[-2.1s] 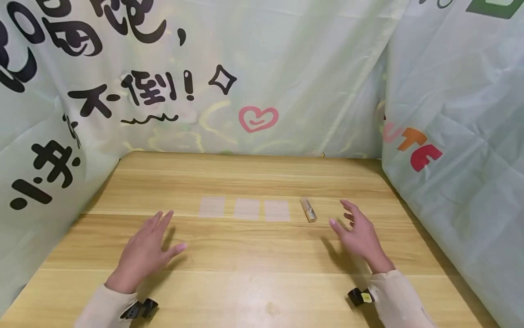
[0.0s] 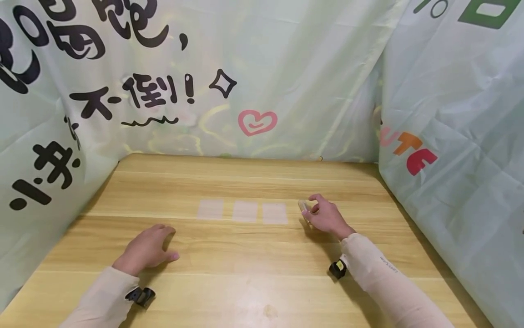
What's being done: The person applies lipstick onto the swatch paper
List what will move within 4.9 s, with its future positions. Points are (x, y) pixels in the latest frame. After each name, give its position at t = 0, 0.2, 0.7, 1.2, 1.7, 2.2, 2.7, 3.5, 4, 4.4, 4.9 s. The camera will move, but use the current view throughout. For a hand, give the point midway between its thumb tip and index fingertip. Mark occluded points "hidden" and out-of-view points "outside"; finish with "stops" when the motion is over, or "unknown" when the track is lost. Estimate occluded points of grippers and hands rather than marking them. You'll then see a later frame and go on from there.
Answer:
red lipstick in a metallic tube: (306, 215) (306, 214) (306, 214) (306, 213) (307, 212) (310, 208) (309, 204) (301, 196) (296, 195) (292, 195) (284, 199)
clear pink lipstick cap: (303, 208) (303, 207) (303, 207) (302, 207) (304, 207) (306, 202) (305, 198) (295, 192) (289, 190) (285, 191) (277, 194)
left hand: (179, 246) (179, 246) (180, 245) (180, 246) (180, 246) (181, 245) (188, 237) (208, 220) (222, 213) (233, 208) (242, 205)
right hand: (311, 206) (310, 206) (310, 211) (310, 212) (311, 211) (312, 207) (312, 204) (305, 197) (300, 197) (296, 197) (288, 200)

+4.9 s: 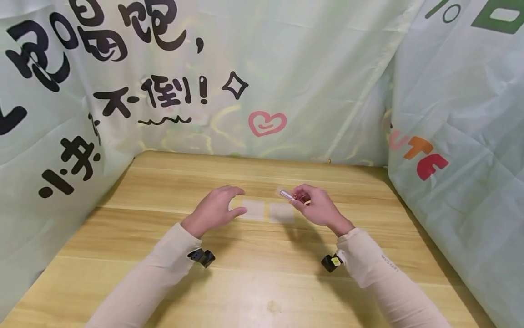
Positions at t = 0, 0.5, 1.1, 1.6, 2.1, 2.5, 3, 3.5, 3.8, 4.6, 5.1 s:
red lipstick in a metallic tube: (292, 199) (284, 198) (278, 202) (274, 203) (273, 203) (273, 204) (273, 205) (274, 206) (279, 202) (282, 201) (283, 200)
clear pink lipstick cap: (285, 194) (276, 195) (270, 199) (264, 201) (263, 202) (263, 203) (263, 204) (262, 205) (254, 200) (255, 206) (257, 218)
left hand: (250, 203) (257, 198) (265, 199) (268, 203) (269, 205) (268, 206) (269, 208) (267, 208) (261, 203) (260, 211) (263, 221)
right hand: (295, 200) (288, 200) (282, 204) (278, 205) (277, 205) (278, 206) (279, 207) (280, 207) (285, 204) (288, 204) (289, 202)

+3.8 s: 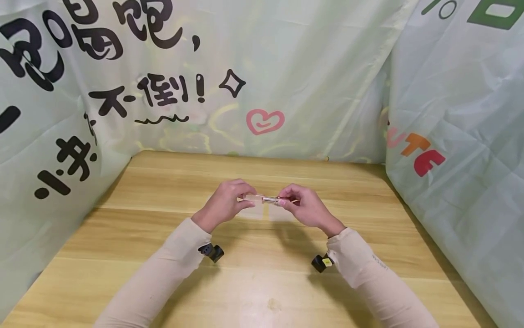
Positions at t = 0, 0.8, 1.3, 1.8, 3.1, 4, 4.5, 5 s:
clear pink lipstick cap: (253, 199) (254, 204) (257, 216) (255, 227) (252, 239) stops
left hand: (260, 202) (259, 210) (262, 220) (261, 229) (255, 242) (262, 228) (272, 206) (276, 190)

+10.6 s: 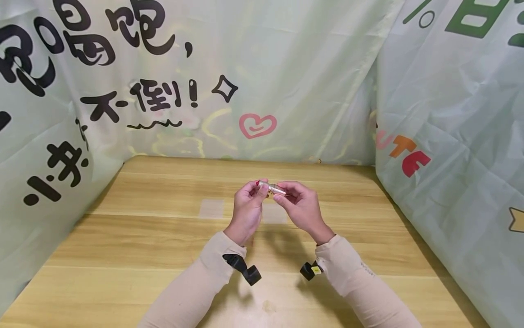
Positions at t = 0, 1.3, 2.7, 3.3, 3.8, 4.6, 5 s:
left hand: (272, 184) (273, 183) (274, 186) (274, 186) (268, 183) (267, 181) (253, 180)

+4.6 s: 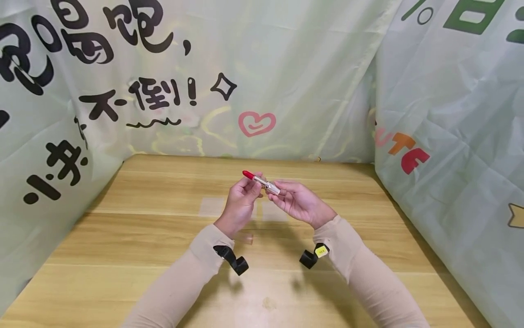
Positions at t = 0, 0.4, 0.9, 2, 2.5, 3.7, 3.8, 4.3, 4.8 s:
red lipstick in a metallic tube: (264, 183) (264, 181) (261, 180) (261, 181) (255, 182) (246, 188) (245, 189) (241, 193) (236, 195)
left hand: (266, 179) (252, 178) (235, 184) (222, 195) (218, 200) (214, 206) stops
right hand: (276, 184) (275, 181) (270, 180) (264, 183) (260, 183) (250, 190) (250, 191) (245, 194) (241, 197)

